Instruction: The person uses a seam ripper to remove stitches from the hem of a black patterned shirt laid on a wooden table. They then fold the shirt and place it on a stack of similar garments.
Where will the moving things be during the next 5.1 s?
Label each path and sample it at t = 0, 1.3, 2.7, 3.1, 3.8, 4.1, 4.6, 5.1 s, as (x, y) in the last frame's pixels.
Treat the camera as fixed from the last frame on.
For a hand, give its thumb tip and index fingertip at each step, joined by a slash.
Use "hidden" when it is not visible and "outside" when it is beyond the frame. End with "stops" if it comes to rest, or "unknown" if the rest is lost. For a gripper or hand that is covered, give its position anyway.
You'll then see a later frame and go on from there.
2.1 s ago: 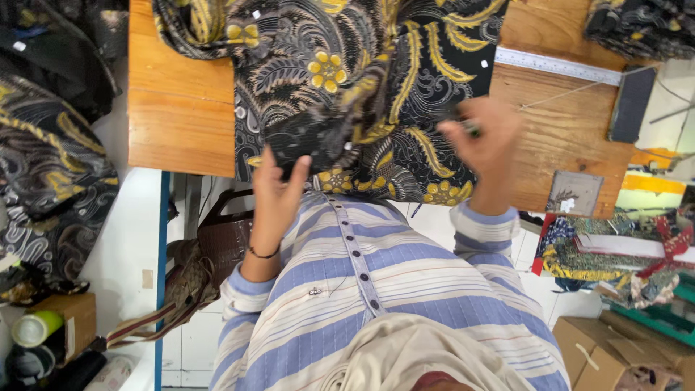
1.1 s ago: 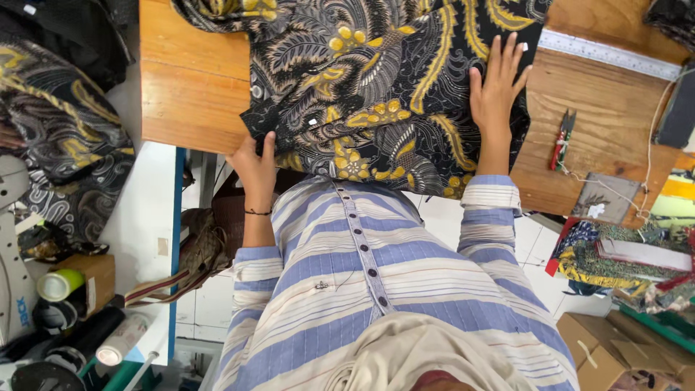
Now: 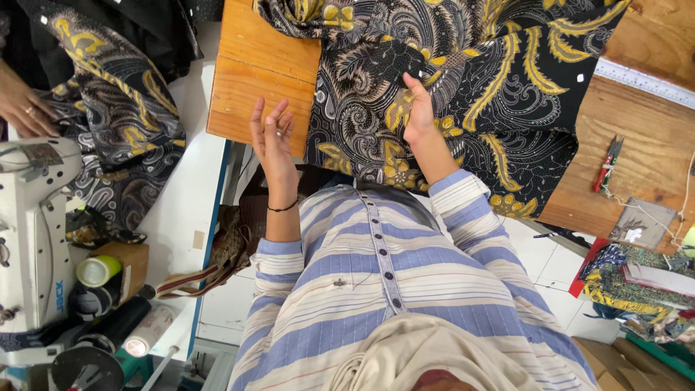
black and yellow patterned shirt: (451, 98) (458, 77) (445, 87) (444, 87) (462, 85) (446, 97) (447, 91) (450, 87)
left hand: (268, 119)/(262, 99) outside outside outside outside outside (325, 72)/(332, 64) (452, 134)/(464, 96)
right hand: (395, 82)/(377, 86) (624, 74)/(631, 54) (484, 164)/(503, 148) (498, 152)/(508, 146) (593, 210)/(624, 218) (524, 208)/(535, 194) (546, 187)/(555, 182) (513, 188)/(514, 188)

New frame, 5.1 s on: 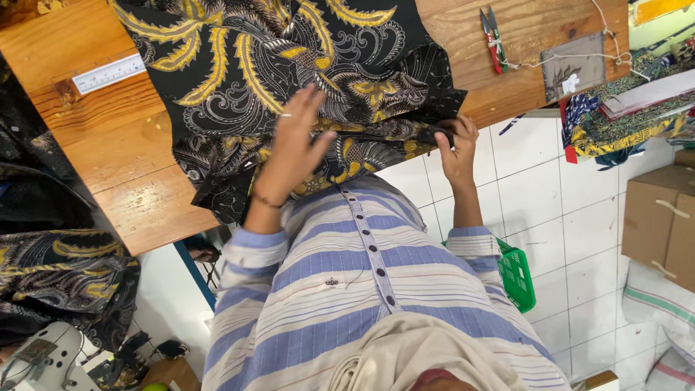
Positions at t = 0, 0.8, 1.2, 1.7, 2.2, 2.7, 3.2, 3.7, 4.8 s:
black and yellow patterned shirt: (304, 87) (295, 83) (293, 83) (295, 89) (284, 97) (280, 107) (278, 128) (269, 132) (239, 148)
red and green thread snips: (493, 40) (493, 40) (493, 40) (493, 40) (493, 40) (493, 40) (472, 65) (472, 65) (374, 96)
left hand: (328, 133)/(314, 93) (381, 129)/(405, 107) (380, 129)/(408, 121) (238, 79)/(197, 43) (414, 156)/(417, 123) (345, 105)/(362, 110) (389, 173)/(392, 155) (327, 180)/(331, 174) (312, 193)/(302, 182)
right hand: (433, 137)/(436, 134) (432, 129)/(446, 119) (440, 127)/(428, 112) (429, 125)/(427, 119) (437, 115)/(436, 109) (495, 52)/(495, 42) (404, 143)/(402, 138) (401, 142)/(397, 136) (389, 99)/(392, 96)

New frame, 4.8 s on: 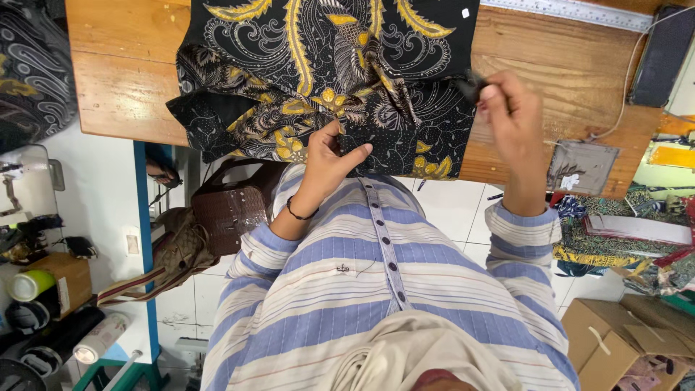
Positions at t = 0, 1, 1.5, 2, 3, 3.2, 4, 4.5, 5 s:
black and yellow patterned shirt: (326, 71) (320, 71) (333, 56) (393, 40) (348, 41) (334, 46) (369, 23) (377, 10) (371, 12)
red and green thread snips: (474, 89) (424, 110) (630, 104) stops
left hand: (368, 149)/(364, 135) (372, 154)/(371, 140) (399, 132)/(388, 135) outside (399, 139)/(403, 90) (364, 70)/(360, 89) (367, 28)/(369, 9) outside (339, 1)/outside
right hand: (483, 100)/(484, 99) (417, 124)/(439, 115) (558, 124)/(560, 122) (580, 34)/(579, 30) (434, 106)/(433, 99) (518, 84)/(524, 75) outside outside (386, 30)/(368, 17)

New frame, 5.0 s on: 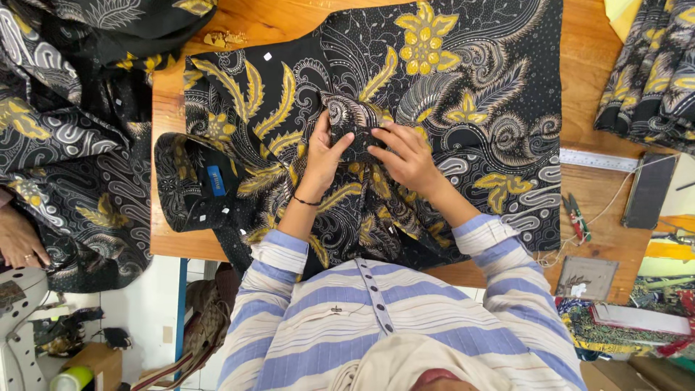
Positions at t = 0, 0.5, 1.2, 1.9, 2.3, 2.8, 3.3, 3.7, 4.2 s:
black and yellow patterned shirt: (375, 141) (388, 157) (376, 152) (381, 141) (374, 155) (363, 162) (377, 166) (372, 167) (349, 147)
red and green thread snips: (576, 217) (576, 217) (576, 217) (576, 217) (576, 217) (560, 199) (574, 208) stops
left hand: (350, 134)/(337, 105) (356, 165)/(348, 130) (339, 199)/(335, 186) (370, 94)/(368, 61) (337, 150)/(338, 139) (340, 206)/(340, 195) (360, 213)/(361, 204) (344, 99)/(343, 71) (323, 179)/(316, 149)
right hand: (387, 153)/(373, 147) (537, 220)/(542, 212) (398, 61)/(401, 55) (380, 29)/(384, 39) (383, 161)/(365, 156) (555, 211)/(566, 209) (381, 206)/(389, 194) (658, 261)/(668, 253) (535, 235)/(541, 227)

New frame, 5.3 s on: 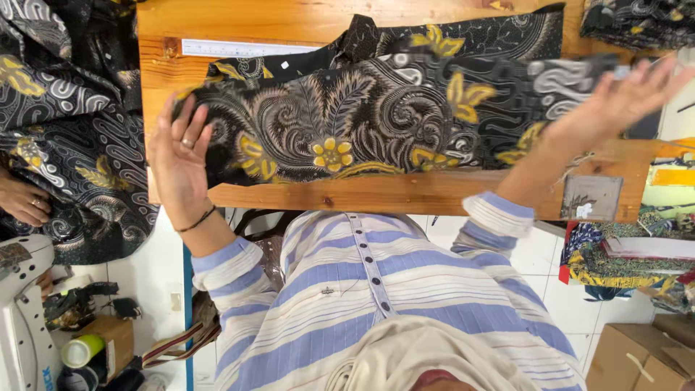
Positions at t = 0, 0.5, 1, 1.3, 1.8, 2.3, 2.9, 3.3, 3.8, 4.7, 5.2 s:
black and yellow patterned shirt: (380, 114) (360, 120) (353, 125) (347, 114) (337, 108) (344, 103) (356, 98) (360, 98) (357, 96) (342, 87) (338, 85)
left hand: (159, 128)/(170, 104) (155, 83)/(176, 70) (147, 93)/(162, 86) (169, 78)/(133, 73) (426, 47)/outside (426, 37)/outside (471, 22)/(470, 7) (445, 25)/outside (459, 17)/outside (324, 190)/(324, 173) (129, 123)/(140, 139)
right hand: (641, 81)/outside (341, 82)/(359, 79) (498, 88)/(506, 85) (486, 37)/(509, 30) (455, 55)/(487, 4) (435, 31)/(440, 20) (514, 9)/(515, 4) (505, 3)/(508, 3) (525, 2)/outside (302, 69)/(301, 27) (313, 70)/(309, 36)

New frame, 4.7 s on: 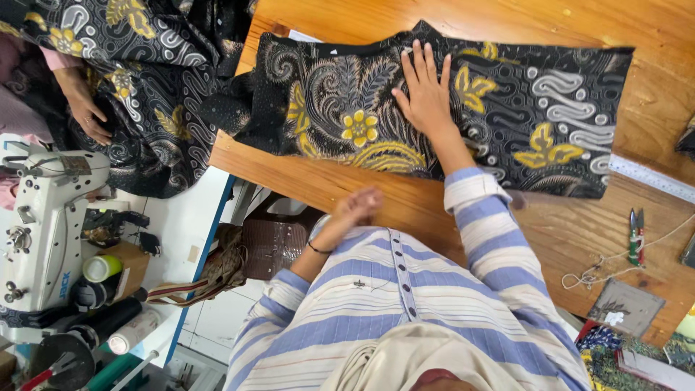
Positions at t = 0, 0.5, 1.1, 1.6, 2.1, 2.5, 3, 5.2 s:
black and yellow patterned shirt: (424, 114) (422, 112) (419, 112) (558, 136) (530, 130) (512, 132) (538, 144) hidden
left hand: (376, 203)/(378, 187) (232, 92)/(234, 108) (326, 165)/(333, 158) (550, 134)/(570, 84) (485, 136)/(491, 92) (454, 196)/(484, 181) (508, 161)/(535, 132) (422, 139)/(422, 106)
right hand: (392, 88)/(405, 51) (401, 92)/(408, 61) (388, 91)/(411, 63) (447, 117)/(442, 103) (611, 204)/(596, 183) (642, 157)/(680, 147) (558, 169)/(592, 153) unknown

